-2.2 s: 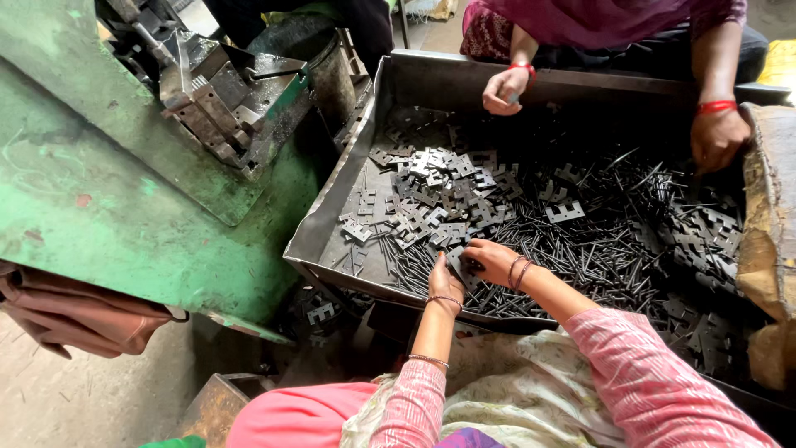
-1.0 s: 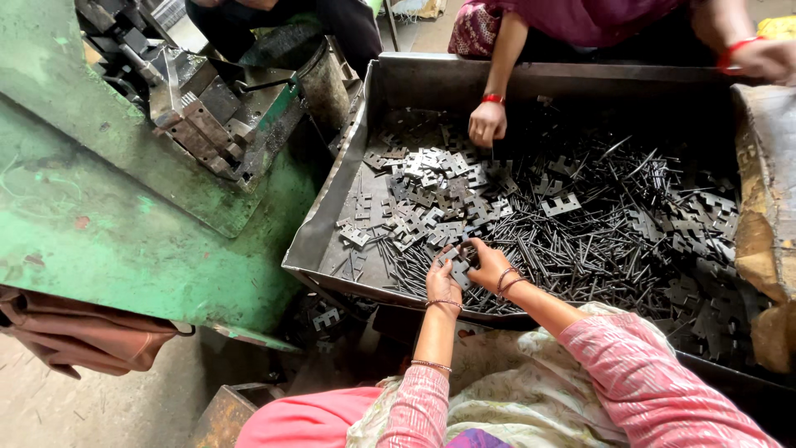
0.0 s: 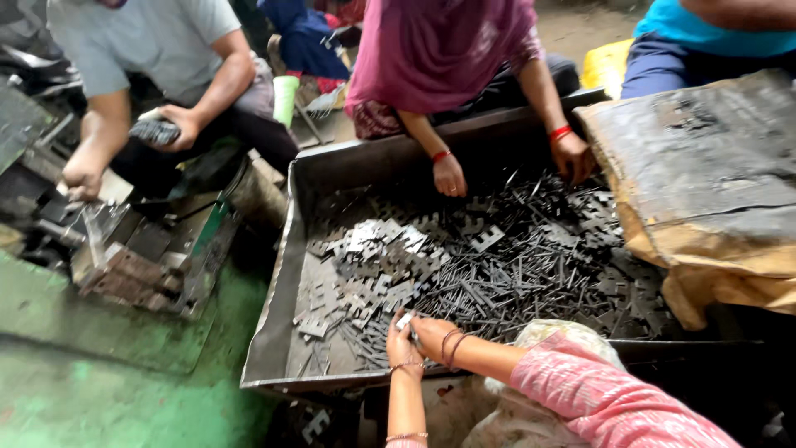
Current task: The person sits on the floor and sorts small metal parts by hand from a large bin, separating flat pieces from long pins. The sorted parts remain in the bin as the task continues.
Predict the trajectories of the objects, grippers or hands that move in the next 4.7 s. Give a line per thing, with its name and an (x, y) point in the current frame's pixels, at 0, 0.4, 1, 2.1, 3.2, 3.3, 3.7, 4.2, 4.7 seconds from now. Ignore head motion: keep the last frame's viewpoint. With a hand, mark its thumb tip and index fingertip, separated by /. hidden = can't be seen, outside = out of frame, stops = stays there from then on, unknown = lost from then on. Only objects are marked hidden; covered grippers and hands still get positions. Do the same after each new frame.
notched metal hinge plates: (405, 325) (399, 319) (425, 276) (695, 166) hidden hidden hidden hidden hidden
left hand: (408, 323)/(403, 307) (401, 317)/(399, 300) (398, 310)/(397, 300) (414, 314)/(418, 309) stops
right hand: (418, 343)/(416, 324) (410, 341)/(408, 324) (445, 296)/(442, 293) (561, 184)/(562, 180) (432, 318)/(431, 311) (433, 316)/(432, 309) (435, 316)/(433, 306) (422, 309)/(425, 305) (431, 312)/(431, 307)

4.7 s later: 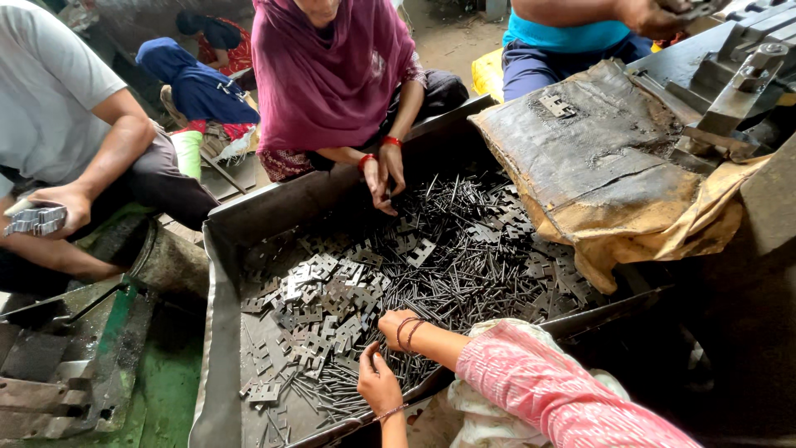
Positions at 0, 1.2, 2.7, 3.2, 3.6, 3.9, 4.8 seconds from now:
notched metal hinge plates: hidden hidden hidden hidden hidden (373, 346) (399, 368)
left hand: (376, 354)/(374, 344) (386, 353)/(390, 347) (373, 363)/(373, 355) (365, 365)/(365, 356) (371, 361)/(363, 356) (371, 356)/(370, 353) (392, 360)/(391, 359)
right hand: (395, 340)/(395, 334) (418, 302)/(418, 293) (405, 354)/(399, 348) (367, 320)/(364, 314) (383, 328)/(384, 323) (380, 348)/(378, 346) (389, 351)/(375, 341)

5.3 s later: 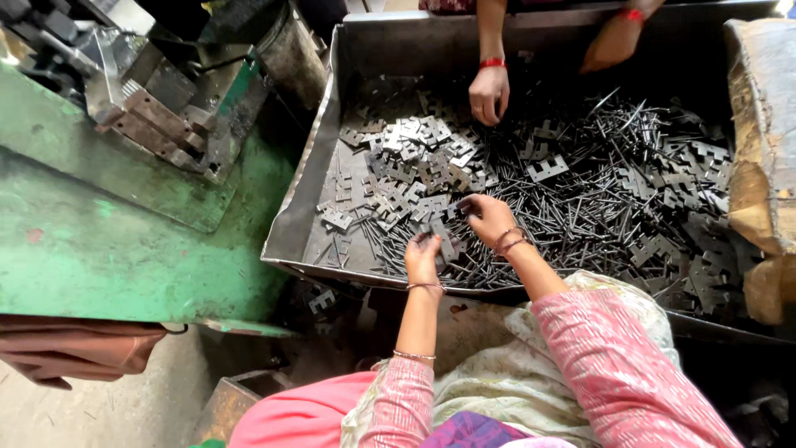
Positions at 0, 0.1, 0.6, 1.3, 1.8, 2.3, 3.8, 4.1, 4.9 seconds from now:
notched metal hinge plates: (439, 239) (435, 242) (439, 245) (445, 244) (443, 244) (449, 247) (433, 250) (441, 250) (439, 255)
left hand: (437, 237)/(432, 231) (429, 239)/(424, 233) (426, 242)/(433, 232) (427, 242)/(440, 238) (436, 244)/(437, 240) (435, 246)/(438, 238) (420, 242)/(428, 237) stops
right hand: (471, 219)/(460, 207) (463, 232)/(458, 224) (466, 230)/(468, 221) (454, 244)/(454, 237) (452, 248)/(451, 228) (452, 243)/(444, 224) (446, 263)/(433, 248) (454, 250)/(439, 238) (442, 263)/(437, 249)

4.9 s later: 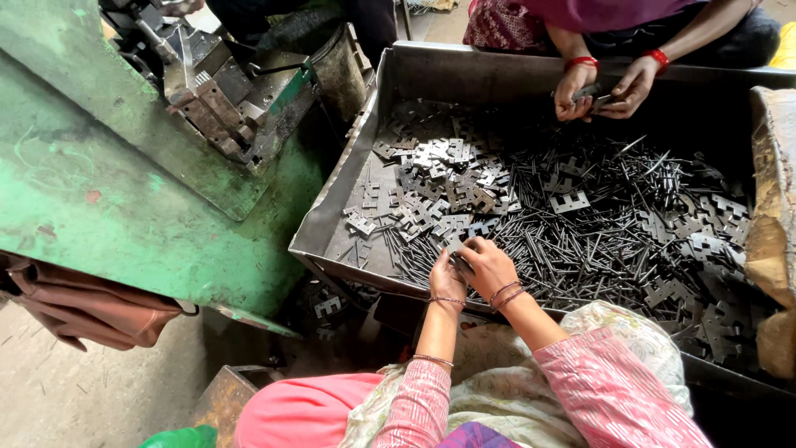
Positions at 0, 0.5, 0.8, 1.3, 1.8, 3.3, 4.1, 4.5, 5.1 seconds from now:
left hand: (443, 251)/(457, 245) (441, 248)/(460, 242) (444, 250)/(461, 241) (457, 237)/(470, 234) (466, 232)/(479, 230) (492, 253)/(492, 249) (481, 262)/(480, 251) (449, 256)/(453, 250) (451, 222)/(454, 214)
right hand: (463, 265)/(460, 251) (462, 273)/(458, 255) (465, 271)/(460, 257) (472, 258)/(475, 249) (483, 250)/(485, 239) outside (520, 241)/(519, 238) (512, 268)/(507, 263) (502, 279)/(498, 274)

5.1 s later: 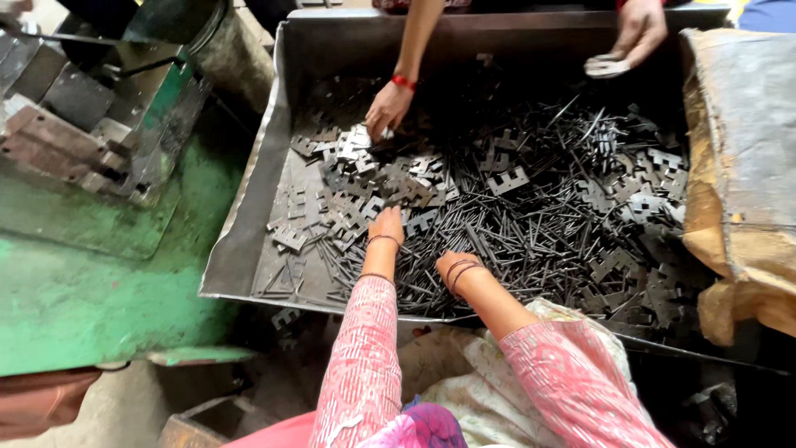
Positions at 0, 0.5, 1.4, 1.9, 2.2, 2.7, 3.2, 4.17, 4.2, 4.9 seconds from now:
notched metal hinge plates: hidden (417, 218) (423, 245) (438, 256) (448, 260) (450, 258) (434, 259) (447, 251) stops
left hand: (395, 221)/(397, 211) (409, 222)/(404, 214) (412, 234)/(414, 232) (424, 245)/(424, 238) (432, 250)/(432, 241) stops
right hand: (455, 279)/(451, 273) (455, 242)/(454, 238) (449, 241)/(443, 235) (603, 255)/(619, 252) (595, 245)/(615, 251) (548, 231)/(555, 224) (448, 270)/(445, 267) (468, 247)/(463, 236) (466, 246)/(463, 236) (467, 244)/(462, 229)

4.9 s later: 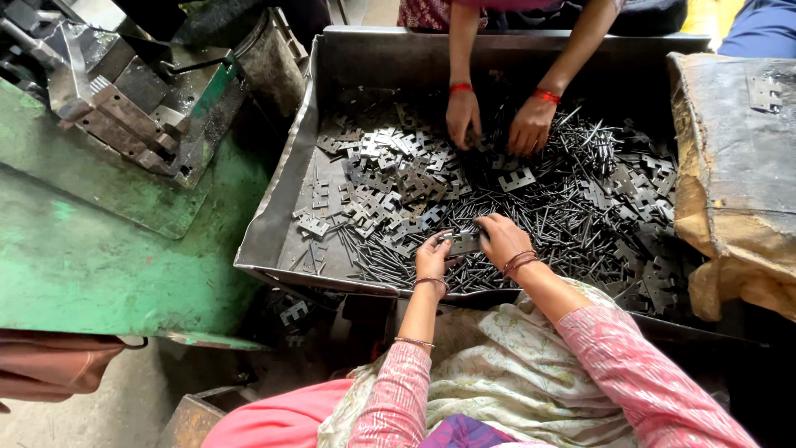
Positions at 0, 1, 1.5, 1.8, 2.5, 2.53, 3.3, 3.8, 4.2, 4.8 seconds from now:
notched metal hinge plates: (464, 241) (454, 252) (453, 248) (443, 239) hidden hidden hidden hidden hidden hidden
left hand: (448, 241)/(451, 233) (442, 240)/(446, 226) (446, 240)/(452, 222) (441, 235)/(448, 218) (436, 225)/(448, 220) (437, 225)/(449, 220) (421, 246)/(409, 232) (412, 229)/(417, 220) (408, 233)/(411, 220) (468, 215)/(472, 204)
right hand: (483, 235)/(479, 222) (476, 272)/(449, 241) (461, 269)/(467, 245) (454, 255)/(459, 249) outside outside (491, 244)/(492, 242) (506, 252)/(499, 237) (582, 247)/(583, 236) (610, 271)/(614, 260)

